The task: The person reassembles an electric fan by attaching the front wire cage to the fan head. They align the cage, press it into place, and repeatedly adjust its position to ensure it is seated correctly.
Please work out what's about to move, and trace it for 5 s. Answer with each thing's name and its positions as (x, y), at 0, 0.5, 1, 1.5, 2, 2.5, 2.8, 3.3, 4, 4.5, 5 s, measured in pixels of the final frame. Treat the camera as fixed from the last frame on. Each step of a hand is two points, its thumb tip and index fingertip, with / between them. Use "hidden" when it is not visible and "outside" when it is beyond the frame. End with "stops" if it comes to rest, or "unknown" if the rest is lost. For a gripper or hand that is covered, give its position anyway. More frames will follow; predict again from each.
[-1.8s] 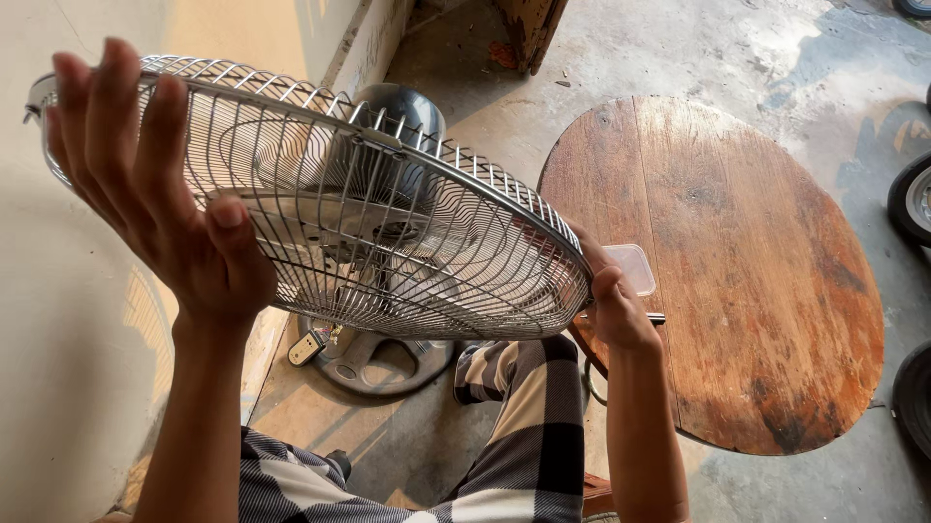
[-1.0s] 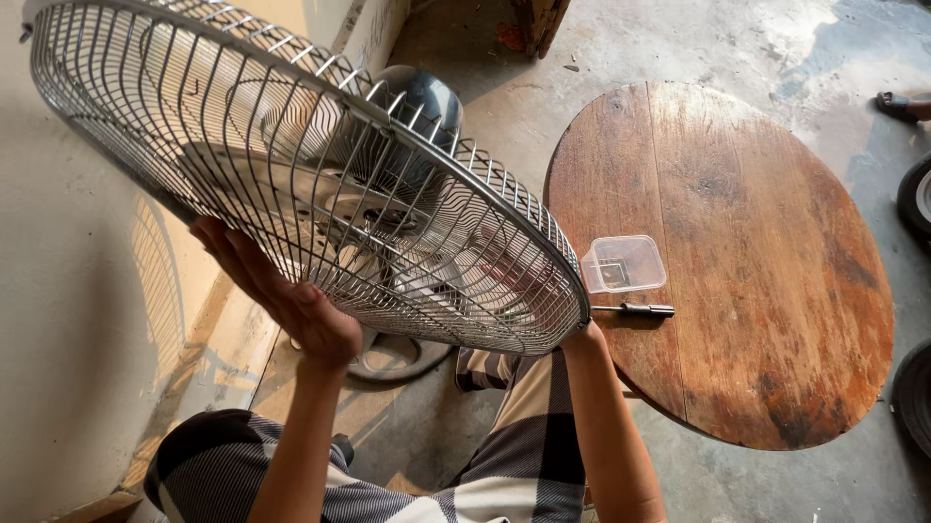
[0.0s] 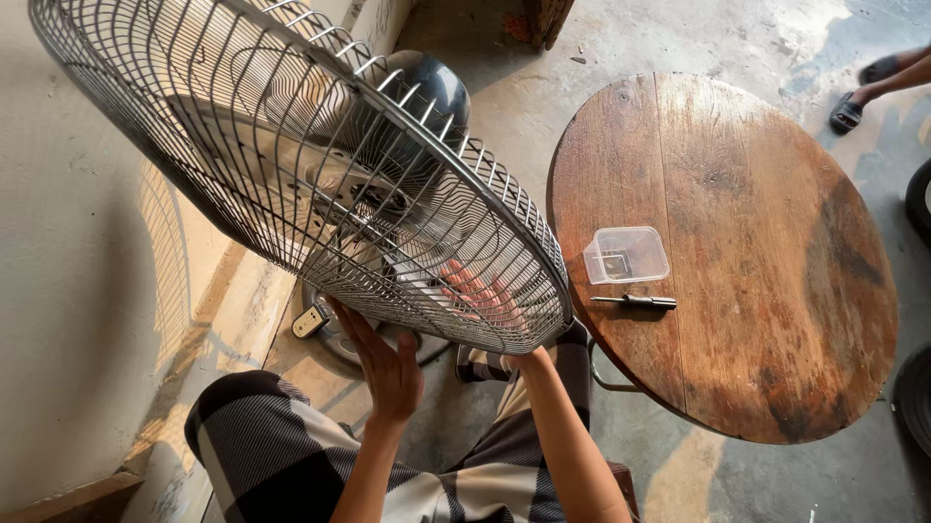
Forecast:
electric fan with wire cage: (327, 186) (325, 174) (335, 174) (321, 177) (315, 176) (310, 176) (310, 171) (332, 171) (323, 174) stops
left hand: (400, 336)/(344, 301) (402, 365)/(325, 313) (437, 308)/(384, 256) (415, 335)/(372, 297) (423, 347)/(382, 326) (444, 357)/(403, 331) (436, 373)/(404, 343) (425, 306)/(369, 246) (438, 333)/(399, 290) (416, 335)/(371, 290) (501, 350)/(471, 290)
right hand: (503, 281)/(454, 274) (606, 220)/(529, 205) (573, 225)/(511, 200) (537, 267)/(511, 264) (496, 310)/(482, 290) (480, 322)/(462, 308) (495, 313)/(478, 302) (591, 221)/(493, 164) (555, 248)/(515, 243) (537, 282)/(490, 278) (525, 352)/(509, 295)

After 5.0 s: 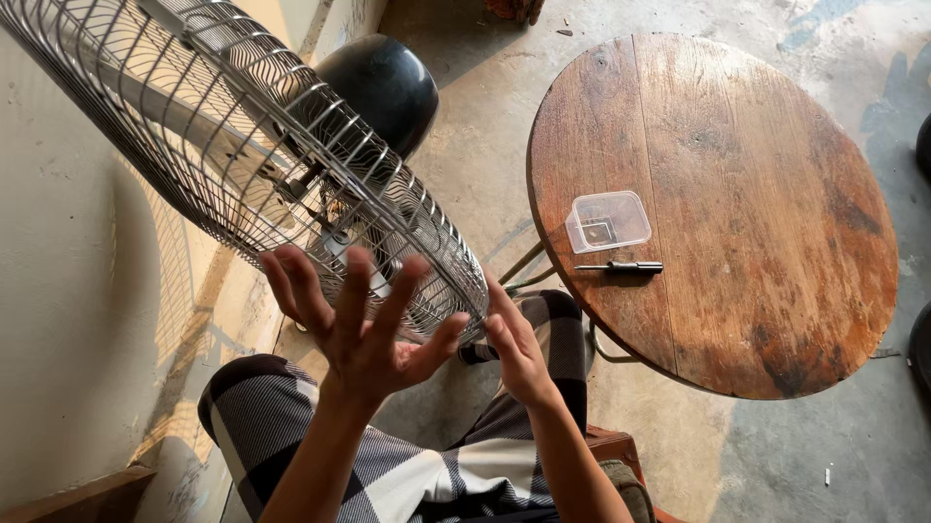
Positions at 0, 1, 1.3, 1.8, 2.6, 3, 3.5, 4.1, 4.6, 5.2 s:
left hand: (456, 316)/(411, 256) (464, 312)/(456, 271) (460, 325)/(449, 289) (430, 325)/(455, 279) (422, 302)/(456, 268) (431, 303)/(458, 270) (456, 317)/(473, 270) (447, 321)/(476, 287) (432, 330)/(438, 309) (470, 318)/(471, 289)
right hand: (494, 322)/(480, 270) (457, 337)/(472, 315) (465, 331)/(479, 313) (471, 326)/(487, 309) (475, 326)/(482, 310) (473, 317)/(482, 301) (484, 312)/(494, 295) (494, 307)/(506, 284) (506, 299)/(517, 278) (521, 290)/(545, 252)

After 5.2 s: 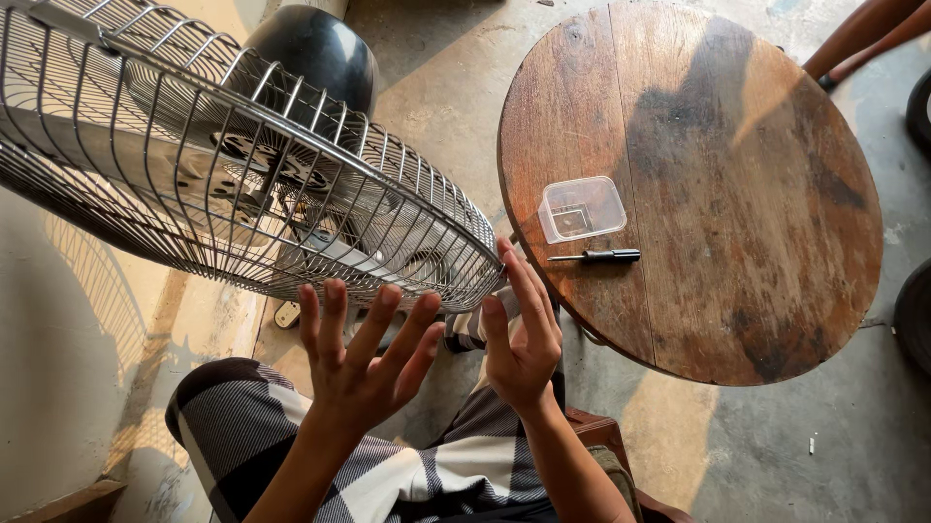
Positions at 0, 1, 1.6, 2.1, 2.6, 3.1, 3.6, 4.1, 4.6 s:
electric fan with wire cage: (244, 167) (288, 164) (288, 164) (288, 164) (288, 164) (288, 164) (288, 164) (325, 173) (302, 183)
left hand: (437, 327)/(432, 299) (549, 248)/(556, 208) (593, 277)/(583, 222) (584, 293)/(574, 239) (509, 325)/(500, 275) (455, 348)/(444, 302) (247, 228)/(172, 145) (119, 108)/(60, 44) (129, 157)/(21, 36)
right hand: (488, 297)/(511, 255) (591, 264)/(594, 239) (609, 252)/(629, 224) (604, 268)/(622, 237) (547, 289)/(560, 255) (488, 293)/(503, 249) (481, 193)/(518, 117) (350, 16)/outside (378, 70)/outside

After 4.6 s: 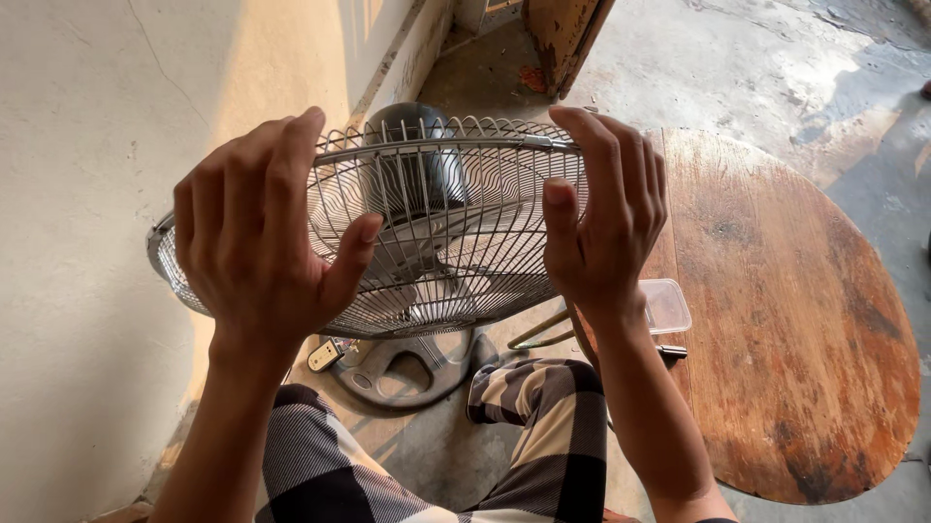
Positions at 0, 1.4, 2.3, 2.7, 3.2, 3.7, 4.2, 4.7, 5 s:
electric fan with wire cage: (400, 230) (413, 224) (410, 222) (407, 226) (405, 252) (406, 241) (413, 240) (412, 246) (414, 237)
left hand: (364, 217)/(305, 123) (329, 267)/(288, 211) (323, 281)/(277, 242) (310, 281)/(277, 237) (364, 144)/(338, 122) (366, 172)/(333, 176) (331, 189)/(310, 174) (308, 245)/(276, 171) (318, 249)/(260, 157)
right hand: (561, 177)/(557, 117) (579, 224)/(617, 146) (552, 264)/(601, 215) (552, 268)/(601, 217) (612, 138)/(543, 115) (575, 159)/(557, 139) (603, 172)/(582, 143) (610, 220)/(609, 144) (621, 217)/(629, 137)

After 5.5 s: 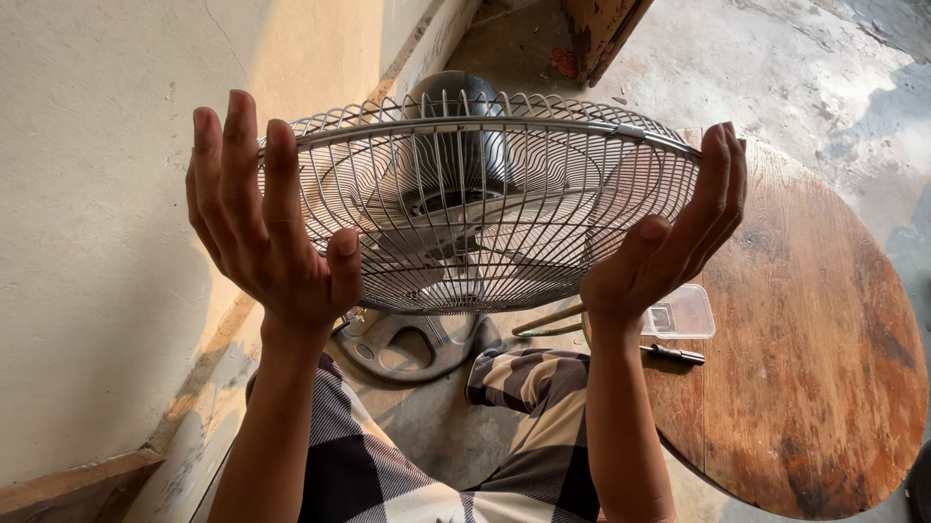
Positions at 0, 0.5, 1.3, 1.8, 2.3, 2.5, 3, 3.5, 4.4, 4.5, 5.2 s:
electric fan with wire cage: (458, 206) (452, 198) (451, 191) (453, 183) (454, 179) (452, 177) (451, 175) (424, 174) (410, 183) stops
left hand: (336, 224)/(280, 129) (335, 238)/(276, 167) (344, 254)/(282, 207) (346, 253)/(292, 214) (371, 278)/(325, 249) (375, 284)/(332, 259) (377, 294)/(338, 269) (364, 294)/(298, 259) (332, 279)/(266, 235) (333, 279)/(266, 237) (335, 287)/(273, 244)
right hand: (669, 224)/(710, 140) (642, 236)/(696, 165) (599, 248)/(683, 198) (566, 271)/(618, 234) (550, 281)/(594, 246) (537, 286)/(580, 254) (510, 292)/(555, 274) (527, 307)/(579, 280) (593, 272)/(637, 199) (600, 287)/(650, 222) (590, 319)/(653, 274)

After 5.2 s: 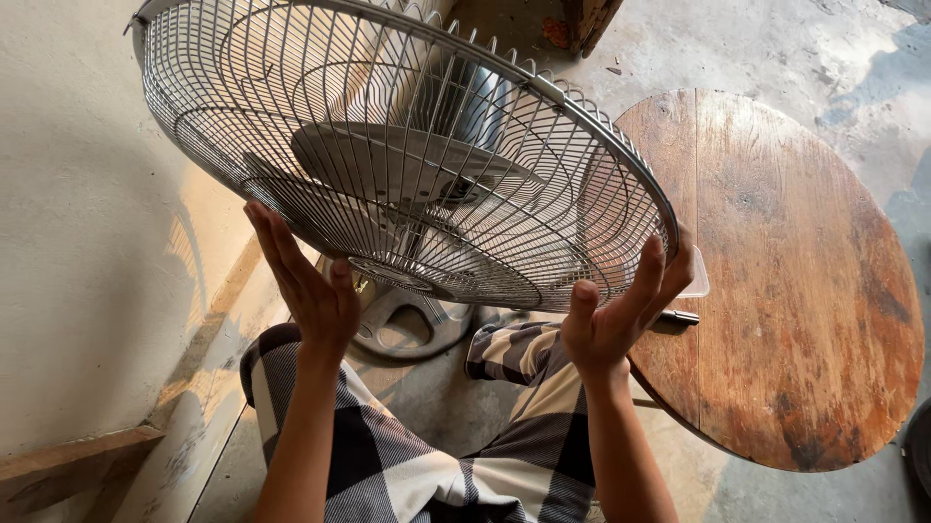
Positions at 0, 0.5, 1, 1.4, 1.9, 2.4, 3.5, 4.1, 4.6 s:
electric fan with wire cage: (410, 160) (396, 159) (386, 167) (385, 168) (384, 171) (384, 170) (378, 159) (386, 157) (392, 155)
left hand: (337, 262)/(276, 219) (485, 308)/(440, 253) (473, 301)/(442, 259) (461, 311)/(432, 277) (453, 317)/(426, 296) (456, 316)/(424, 304) (444, 306)/(432, 292) (452, 311)/(448, 290) (456, 314)/(448, 287)
right hand: (589, 286)/(651, 240) (556, 302)/(623, 264) (541, 316)/(605, 285) (542, 319)/(608, 289) (543, 322)/(606, 295) (544, 320)/(607, 292) (495, 317)/(532, 309) (477, 321)/(518, 289) (474, 318)/(514, 280)

